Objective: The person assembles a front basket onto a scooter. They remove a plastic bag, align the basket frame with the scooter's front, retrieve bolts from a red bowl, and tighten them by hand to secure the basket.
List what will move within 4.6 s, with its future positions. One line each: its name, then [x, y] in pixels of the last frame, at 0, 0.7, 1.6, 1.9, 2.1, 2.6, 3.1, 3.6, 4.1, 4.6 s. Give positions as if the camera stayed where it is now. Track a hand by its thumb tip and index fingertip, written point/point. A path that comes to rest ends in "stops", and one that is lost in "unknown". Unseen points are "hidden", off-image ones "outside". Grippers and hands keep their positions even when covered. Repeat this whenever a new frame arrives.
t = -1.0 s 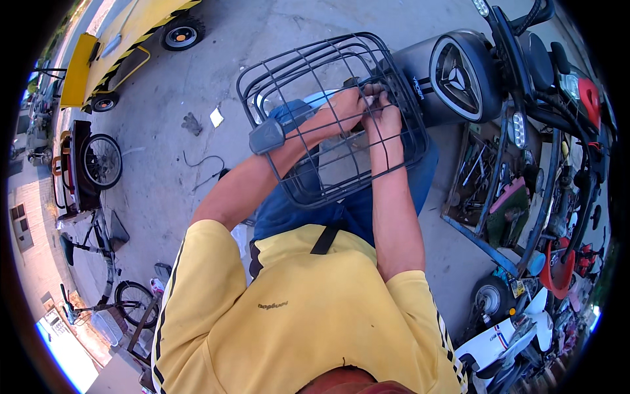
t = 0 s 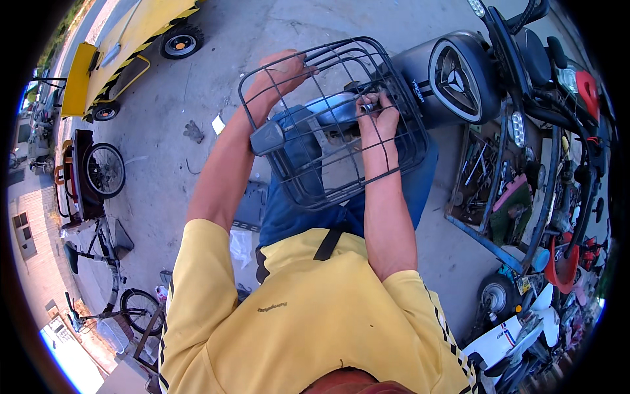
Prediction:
black wire basket: [335, 121] [338, 121] [324, 127] [311, 128] [319, 130] [322, 134] [325, 136] [329, 132] [333, 132] [335, 128]
small silver socket tool: [368, 106] [368, 107] [357, 114] [342, 109] [347, 109] [347, 109] [351, 111] [354, 112] [356, 116] [357, 117]
left hand: [315, 69]/[297, 65] [315, 61]/[304, 63] [300, 73]/[283, 74] [292, 76]/[275, 77] [293, 78]/[279, 78] [287, 84]/[276, 83] [288, 87]/[281, 87] stops
right hand: [383, 93]/[380, 95] [389, 96]/[380, 92] [376, 101]/[369, 98] [363, 99]/[358, 100] [368, 101]/[364, 99] [365, 97]/[357, 98] [368, 98]/[358, 100] [371, 98]/[360, 101] [373, 103]/[361, 102] [375, 106]/[363, 105]

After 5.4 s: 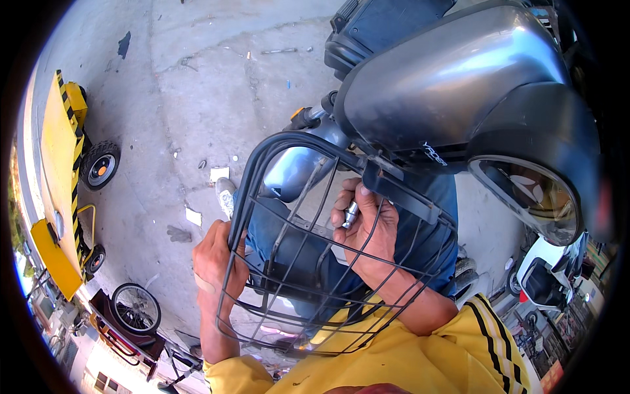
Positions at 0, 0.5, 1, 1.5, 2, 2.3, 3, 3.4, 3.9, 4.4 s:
black wire basket: [335, 241] [342, 237] [333, 239] [312, 222] [305, 218] [300, 216] [304, 214] [305, 211] [320, 223] [321, 215]
small silver socket tool: [350, 215] [356, 211] [351, 197] [341, 174] [328, 168] [326, 163] [332, 160] [333, 158] [342, 152] [359, 210]
left hand: [240, 231]/[236, 231] [243, 227]/[239, 229] [239, 218]/[229, 227] [228, 194]/[214, 201] [228, 188]/[213, 198] [226, 180]/[213, 193] [226, 182]/[211, 192] [228, 182]/[214, 190] [205, 221]/[200, 206] [289, 217]/[294, 200]
right hand: [365, 184]/[346, 185] [373, 179]/[352, 182] [368, 163]/[346, 166] [359, 145]/[344, 154] [347, 138]/[335, 144] [345, 135]/[333, 143] [346, 135]/[338, 145] [346, 132]/[335, 142] [352, 127]/[343, 141] [349, 188]/[340, 194]

